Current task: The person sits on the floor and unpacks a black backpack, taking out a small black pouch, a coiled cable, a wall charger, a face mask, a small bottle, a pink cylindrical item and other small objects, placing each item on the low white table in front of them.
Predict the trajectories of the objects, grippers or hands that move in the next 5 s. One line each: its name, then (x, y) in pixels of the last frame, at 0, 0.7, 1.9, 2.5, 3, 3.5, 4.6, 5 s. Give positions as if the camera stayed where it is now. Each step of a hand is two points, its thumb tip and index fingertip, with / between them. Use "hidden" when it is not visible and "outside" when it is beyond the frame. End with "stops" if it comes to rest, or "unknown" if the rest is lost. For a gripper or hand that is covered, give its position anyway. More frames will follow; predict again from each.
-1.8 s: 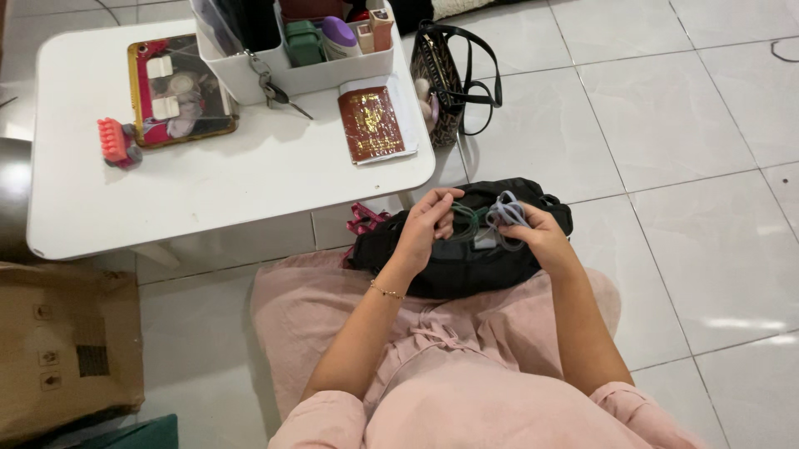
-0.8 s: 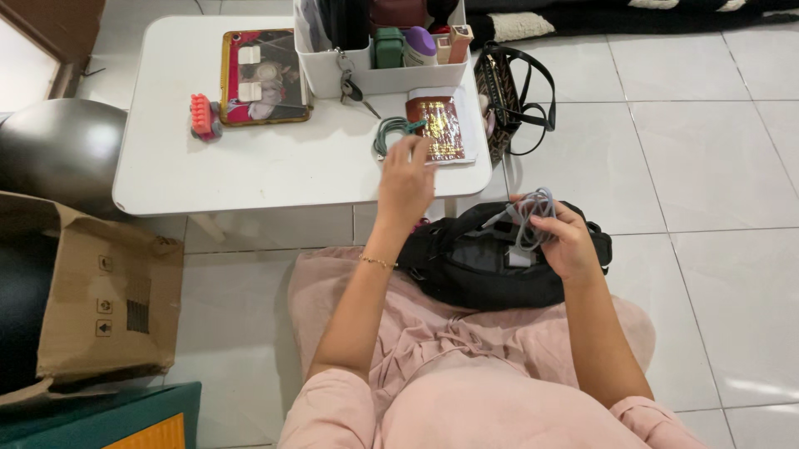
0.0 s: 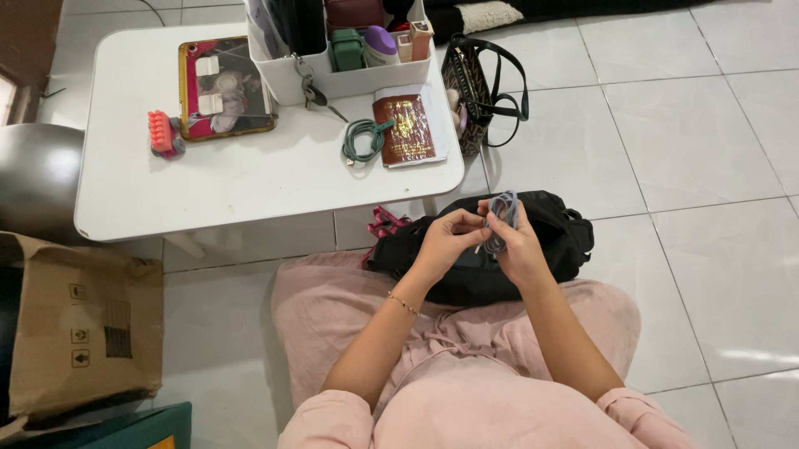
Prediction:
gray-blue coiled cable: (502, 218) (489, 205) (497, 215) (489, 215) (484, 222) (483, 247) (480, 231) (478, 229)
left hand: (486, 232)/(484, 228) (473, 217)/(470, 210) (478, 219)/(483, 219) (477, 222)/(481, 214) (469, 221)/(477, 213) (476, 227)/(483, 224) (470, 223)/(480, 220) (474, 233)/(471, 223)
right hand: (493, 214)/(490, 202) (506, 213)/(495, 204) (500, 225)/(499, 202) (504, 214)/(516, 194) (497, 236)/(494, 208) (499, 225)/(489, 215) (498, 218)/(489, 215) (492, 223)/(487, 214)

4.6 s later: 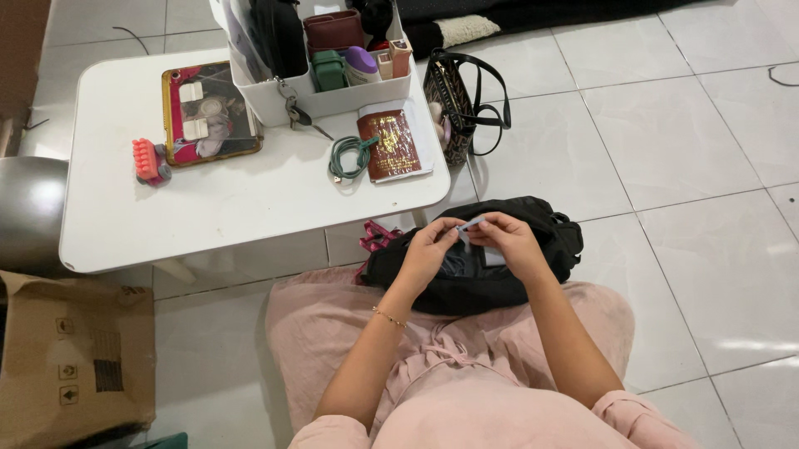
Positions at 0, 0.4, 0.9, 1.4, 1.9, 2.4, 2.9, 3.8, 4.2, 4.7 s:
gray-blue coiled cable: (467, 237) (465, 235) (450, 244) (465, 249) (469, 240) (467, 244) (478, 240) (455, 234) (448, 236) (435, 238)
left hand: (456, 230)/(466, 226) (461, 239)/(457, 230) (443, 212)/(455, 216) (447, 240)/(457, 214) (468, 252)/(478, 230) (469, 263)/(478, 263) (475, 245)/(483, 247) (458, 215)/(464, 217) (447, 211)/(456, 217) (418, 211)/(429, 214)
right hand: (484, 223)/(476, 221) (479, 229)/(473, 220) (457, 256)/(451, 230) (475, 233)/(472, 216) (468, 234)/(467, 208) (460, 245)/(456, 229) (474, 234)/(479, 235) (468, 240)/(468, 229) (464, 246)/(468, 224) (449, 255)/(447, 248)

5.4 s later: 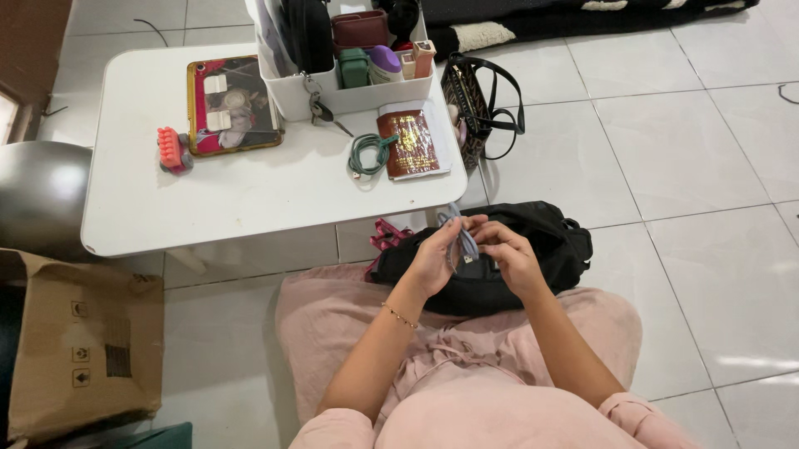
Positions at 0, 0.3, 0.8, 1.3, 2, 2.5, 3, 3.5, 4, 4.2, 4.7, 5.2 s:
gray-blue coiled cable: (461, 237) (476, 225) (495, 220) (495, 228) (512, 231) (502, 233) (504, 238) (500, 242) (503, 243) (512, 242) (512, 241) (507, 253)
left hand: (454, 217)/(467, 225) (479, 225)/(489, 216) (488, 225)/(493, 215) (489, 228)/(500, 232) (502, 239)/(513, 246) (508, 253)/(514, 256) (503, 252)/(501, 246) (501, 247)/(498, 252) (469, 224)/(469, 229) (466, 225)/(467, 230) (492, 225)/(496, 212) (498, 234)/(504, 227)
right hand: (489, 249)/(478, 240) (491, 241)/(492, 229) (495, 247)/(507, 227) (491, 261)/(515, 236) (522, 235)/(522, 222) (524, 253)/(515, 241) (515, 256)/(511, 246) (513, 254)/(505, 244) (531, 249)/(526, 234) (547, 240)/(544, 223) (537, 235)/(532, 223) (524, 228)/(521, 217)

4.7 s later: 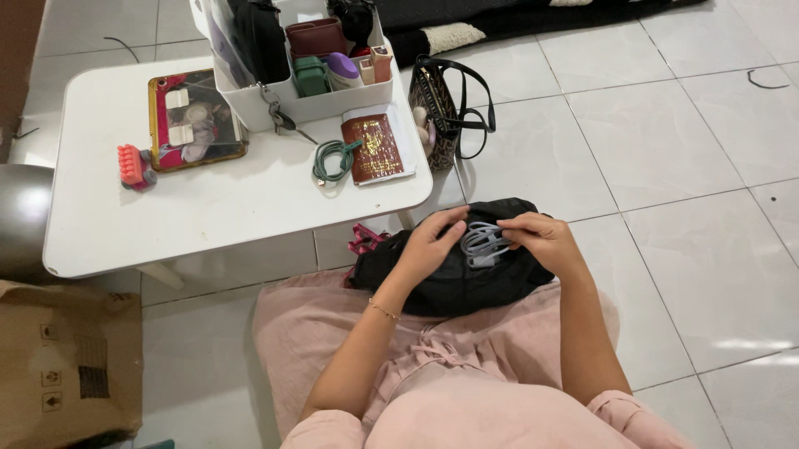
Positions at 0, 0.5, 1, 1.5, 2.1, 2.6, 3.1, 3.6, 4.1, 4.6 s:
gray-blue coiled cable: (482, 241) (478, 253) (469, 250) (433, 224) (459, 231) (464, 233) (462, 241) (463, 242) (464, 249) (460, 254)
left hand: (461, 226)/(464, 212) (469, 235)/(475, 226) (476, 245)/(480, 244) (435, 214)/(445, 211) (459, 234)/(469, 228) (468, 244)/(477, 241) (472, 269)/(471, 250) (448, 256)/(443, 241) (461, 238)/(462, 235) (465, 249)/(458, 245)
right hand: (506, 234)/(500, 222) (494, 227)/(490, 216) (482, 226)/(478, 218) (450, 273)/(452, 254) (483, 235)/(483, 228) (487, 225)/(482, 203) (480, 239)/(471, 220) (488, 236)/(481, 221) (481, 238)/(474, 224) (479, 239)/(473, 221)

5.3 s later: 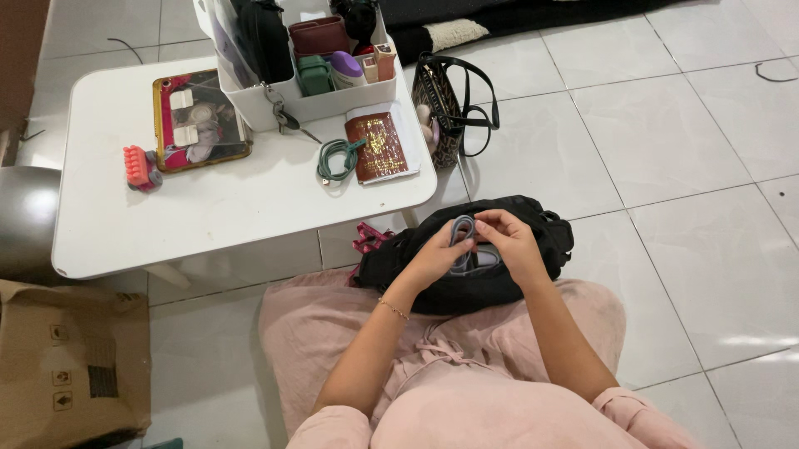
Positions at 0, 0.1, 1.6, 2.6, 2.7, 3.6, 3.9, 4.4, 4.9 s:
gray-blue coiled cable: (464, 242) (454, 236) (465, 260) (446, 232) (448, 234) (455, 235) (454, 240) (459, 248) (462, 254)
left hand: (471, 240)/(473, 226) (462, 228)/(466, 217) (455, 246)/(431, 218) (454, 226)/(455, 222) (454, 225)/(453, 221) (452, 224)/(456, 217) (460, 227)/(457, 221) (464, 234)/(460, 229) (467, 244)/(466, 235)
right hand: (481, 226)/(477, 220) (476, 235)/(474, 230) (479, 245)/(474, 233) (459, 246)/(469, 216) (463, 242)/(469, 219) (477, 232)/(472, 227) (476, 235)/(470, 227) (486, 228)/(484, 226) (488, 229)/(487, 229)

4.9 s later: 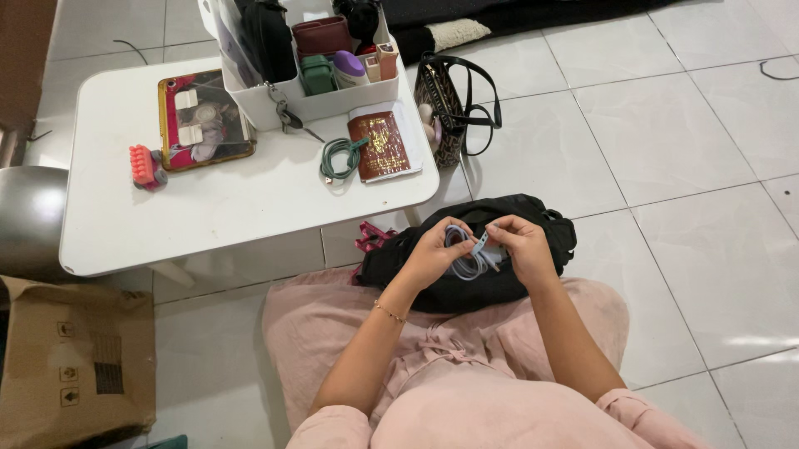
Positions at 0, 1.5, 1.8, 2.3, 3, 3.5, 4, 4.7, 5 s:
gray-blue coiled cable: (466, 252) (463, 240) (463, 239) (470, 248) (456, 238) (464, 249) (469, 258) (452, 238) (453, 241)
left hand: (471, 242)/(470, 233) (461, 225)/(462, 227) (460, 224)/(460, 224) (472, 234)/(473, 235) (458, 226)/(455, 224) (465, 234)/(466, 235) (477, 250)/(479, 244) (457, 230)/(456, 228) (460, 232)/(458, 227)
right hand: (492, 227)/(491, 227) (490, 222)/(489, 222) (492, 223)/(491, 224) (493, 223)/(492, 226) (482, 229)/(480, 233) (476, 229)/(477, 233) (474, 226)/(473, 229) (489, 226)/(487, 230) (480, 228)/(480, 230)

